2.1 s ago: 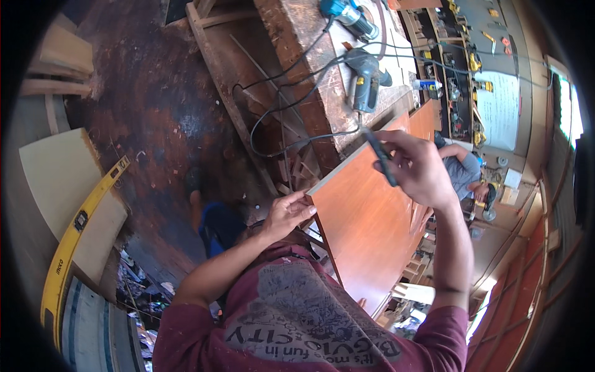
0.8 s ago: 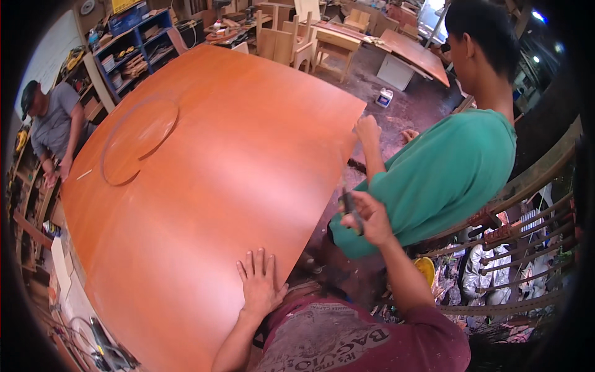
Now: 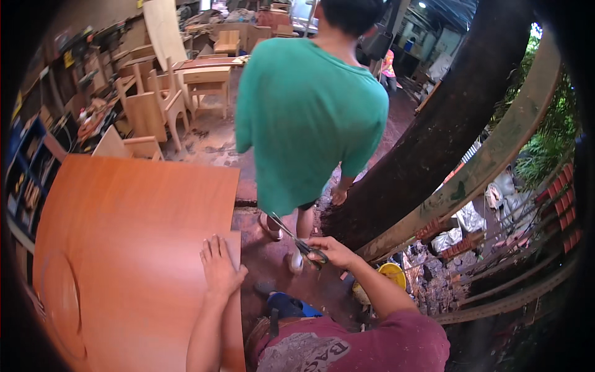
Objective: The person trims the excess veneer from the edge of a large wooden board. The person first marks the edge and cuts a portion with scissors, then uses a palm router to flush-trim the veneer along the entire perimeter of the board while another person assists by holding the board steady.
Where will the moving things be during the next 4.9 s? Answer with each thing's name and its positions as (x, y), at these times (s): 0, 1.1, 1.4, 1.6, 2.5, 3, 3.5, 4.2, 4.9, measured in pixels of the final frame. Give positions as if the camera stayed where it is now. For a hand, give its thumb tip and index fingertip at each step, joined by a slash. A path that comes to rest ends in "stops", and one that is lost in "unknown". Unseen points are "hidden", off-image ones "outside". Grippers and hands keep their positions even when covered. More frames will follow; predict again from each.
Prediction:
black and green scissors: (299, 244) (243, 215) (236, 216) (237, 217) (288, 223) (231, 259) hidden hidden hidden
left hand: (241, 267)/(221, 239) (248, 239)/(231, 220) (245, 237)/(233, 222) (245, 235)/(233, 222) (245, 227)/(231, 217) unknown
right hand: (308, 255)/(301, 246) (243, 216)/(261, 217) (233, 219)/(249, 222) (235, 219)/(249, 223) (284, 219)/(286, 216) (242, 274)/(232, 260) unknown

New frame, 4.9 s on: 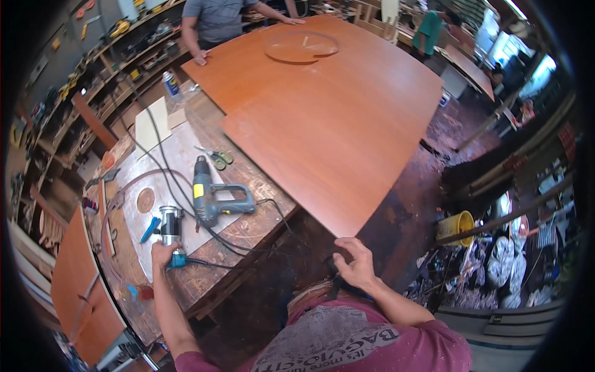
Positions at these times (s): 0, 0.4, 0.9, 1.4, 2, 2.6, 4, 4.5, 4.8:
teal and silver palm router: (171, 232) (207, 299) (396, 236) (462, 184) (460, 140) (456, 123) (454, 101) (451, 112) (454, 108)
black router power cord: (218, 266) (253, 308) hidden hidden hidden hidden (377, 214) (358, 257) (377, 253)
left hand: (178, 243)/(170, 244) (223, 300)/(210, 297) (401, 263)/(384, 256) (453, 217)/(448, 199) (454, 154)/(449, 156) (463, 137)/(451, 134) (374, 184)/(372, 181) (335, 288)/(335, 285) (369, 267)/(367, 257)
right hand: (336, 253)/(336, 241) (311, 301)/(304, 281) (397, 261)/(384, 226) (467, 182)/(445, 177) (461, 141)/(450, 138) (457, 124)/(446, 122) (454, 106)/(450, 97) (449, 113)/(446, 107) (453, 108)/(451, 100)

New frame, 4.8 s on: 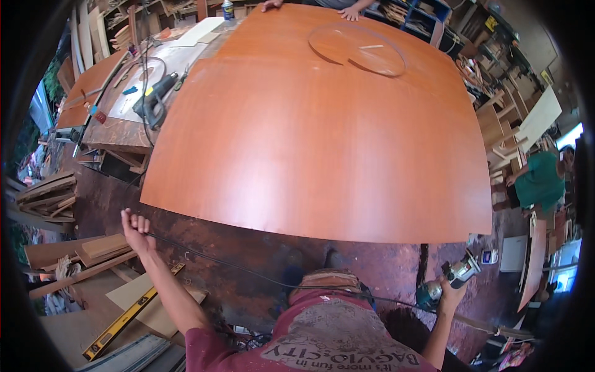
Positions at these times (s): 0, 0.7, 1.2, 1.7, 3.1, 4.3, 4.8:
teal and silver palm router: (449, 281) (470, 275) (465, 267) (466, 267) (459, 267) (439, 268) (429, 268)
black router power cord: (232, 269) (290, 262) (255, 259) (283, 272) (266, 251) (240, 259) (226, 258)
left hand: (124, 210)/(130, 206) (199, 198)/(205, 192) (193, 213)/(190, 207) (202, 212)/(198, 208) (198, 220)/(198, 215) (169, 232)/(172, 228) (156, 232)/(158, 229)
right hand: (446, 280)/(460, 270) (464, 281)/(484, 265) (460, 275)/(479, 259) (458, 276)/(478, 261) (452, 277)/(473, 262) (430, 276)/(456, 262) (419, 277)/(447, 262)

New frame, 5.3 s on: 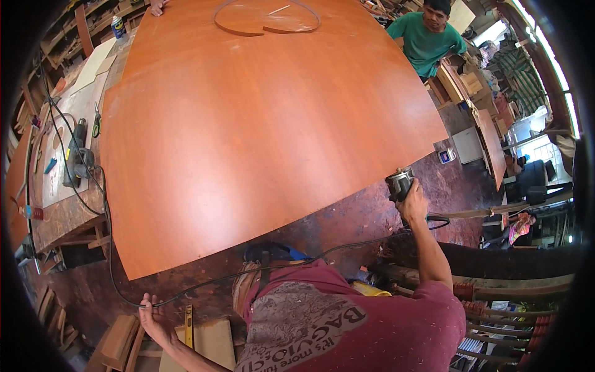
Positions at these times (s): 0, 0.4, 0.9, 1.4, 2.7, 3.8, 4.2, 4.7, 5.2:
teal and silver palm router: (403, 188) (395, 193) (385, 201) (371, 209) (317, 234) (284, 242) (276, 242) (278, 246) (318, 240)
black router power cord: (214, 281) (193, 278) (170, 276) (152, 281) (121, 298) (103, 280) (84, 255) (99, 237) (115, 247)
left hand: (145, 301)/(144, 296) (131, 295)/(131, 291) (118, 286)/(118, 282) (109, 286)/(110, 283) (103, 290)/(103, 287) (92, 271)/(93, 269) (92, 260)/(92, 258) (110, 235)/(112, 235) (132, 245)/(129, 247)
right hand: (401, 200)/(417, 176) (391, 207)/(409, 182) (378, 215)/(398, 188) (364, 222)/(384, 196) (310, 249)/(334, 220) (277, 257)/(301, 230) (269, 258)/(294, 232) (270, 263)/(302, 241) (308, 256)/(339, 232)

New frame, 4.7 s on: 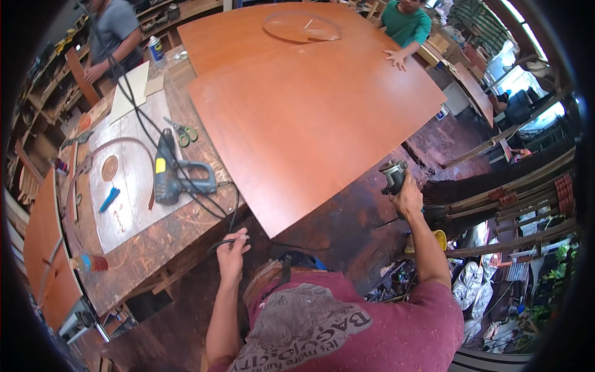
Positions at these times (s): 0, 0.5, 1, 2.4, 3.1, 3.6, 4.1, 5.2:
teal and silver palm router: (397, 179) (411, 172) (417, 162) (414, 162) (405, 171) (397, 182) (388, 188) (369, 206)
black router power cord: (226, 243) (254, 243) (259, 246) (257, 243) (241, 234) (233, 209) (232, 207) (227, 188)
left hand: (244, 233)/(244, 233) (276, 231)/(270, 236) (284, 236)/(273, 227) (286, 236)/(277, 227) (268, 220)/(270, 219) (264, 209)/(262, 214) (264, 208)/(263, 214) (261, 194)/(258, 198)
right hand: (394, 195)/(411, 168) (408, 186)/(422, 162) (415, 173)/(427, 151) (414, 174)/(421, 151) (406, 184)/(415, 160) (399, 191)/(407, 168) (391, 197)/(399, 174) (366, 212)/(379, 190)

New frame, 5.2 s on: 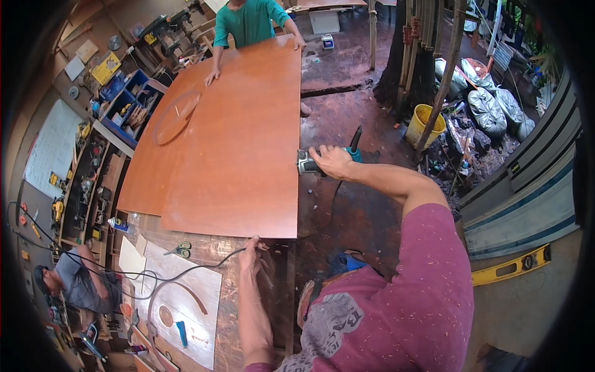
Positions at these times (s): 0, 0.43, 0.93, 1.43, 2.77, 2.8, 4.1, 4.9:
teal and silver palm router: (322, 161) (322, 174) (323, 186) (322, 195) (324, 251) (326, 252) (398, 187) (329, 187)
black router power cord: (234, 253) (235, 249) (237, 248) (236, 246) (235, 246) (235, 248) (252, 275) (252, 275)
left hand: (256, 234)/(258, 238) (256, 232)/(258, 236) (256, 231)/(258, 236) (256, 231)/(259, 234) (248, 229)/(253, 232) (248, 230)/(253, 233) (357, 231)/(343, 211) (346, 226)/(323, 219)
right hand: (326, 166)/(314, 145) (328, 179)/(314, 158) (328, 190)/(315, 171) (328, 200)/(314, 179) (332, 254)/(319, 232) (334, 259)/(325, 233) (391, 193)/(400, 176) (321, 195)/(319, 176)

